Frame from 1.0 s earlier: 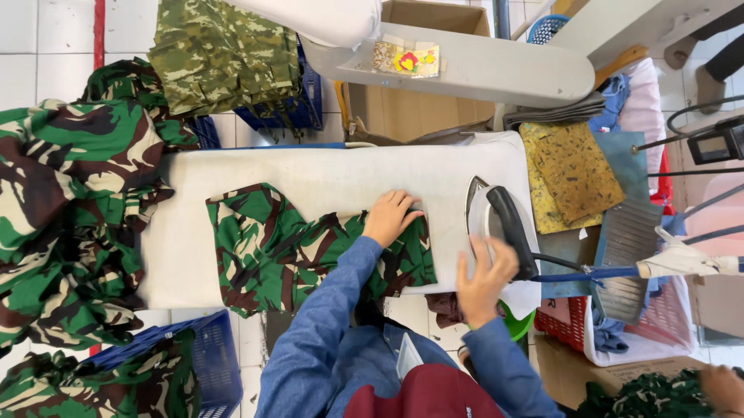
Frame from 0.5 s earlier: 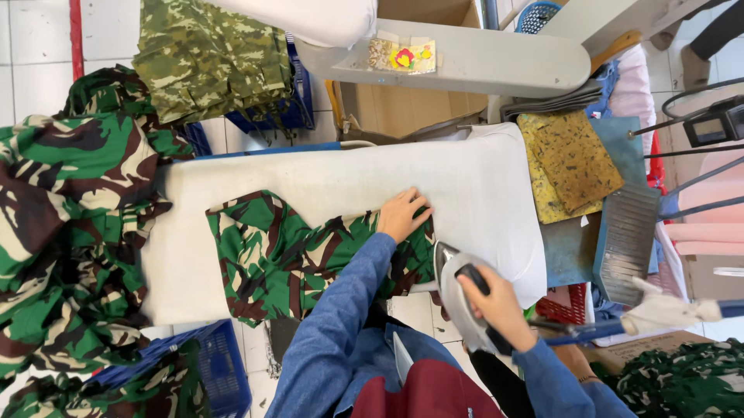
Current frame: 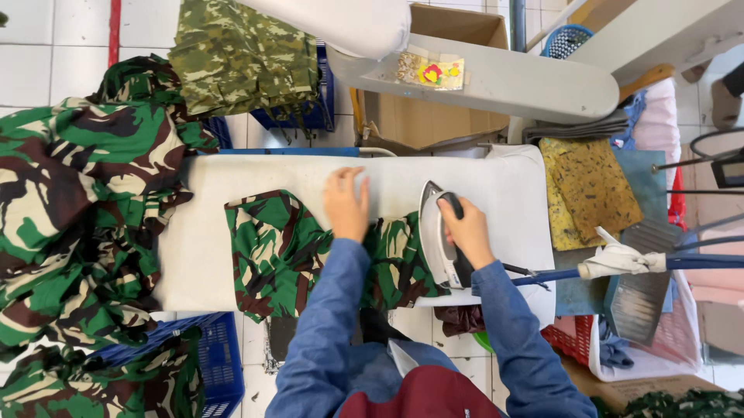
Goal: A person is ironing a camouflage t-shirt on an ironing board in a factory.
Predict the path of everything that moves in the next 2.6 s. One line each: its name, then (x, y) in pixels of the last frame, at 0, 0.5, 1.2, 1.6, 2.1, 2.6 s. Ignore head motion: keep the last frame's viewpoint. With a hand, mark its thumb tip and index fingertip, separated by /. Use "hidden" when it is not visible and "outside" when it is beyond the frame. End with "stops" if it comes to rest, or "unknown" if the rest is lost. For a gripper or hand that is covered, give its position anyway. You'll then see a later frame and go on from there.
steam iron with black handle: (444, 237) (512, 242) stops
green camouflage t-shirt: (319, 258) (321, 261) outside outside outside outside
green camouflage t-shirt: hidden hidden hidden hidden (70, 304) (174, 287)
left hand: (365, 190)/(363, 184) (219, 283)/(226, 266) outside outside (206, 413)/(183, 391) (88, 349)/(72, 326)
right hand: (444, 211)/(448, 222) (406, 231)/(406, 204) (141, 333)/(154, 323) outside (97, 299)/(80, 284) (312, 312)/(306, 313)

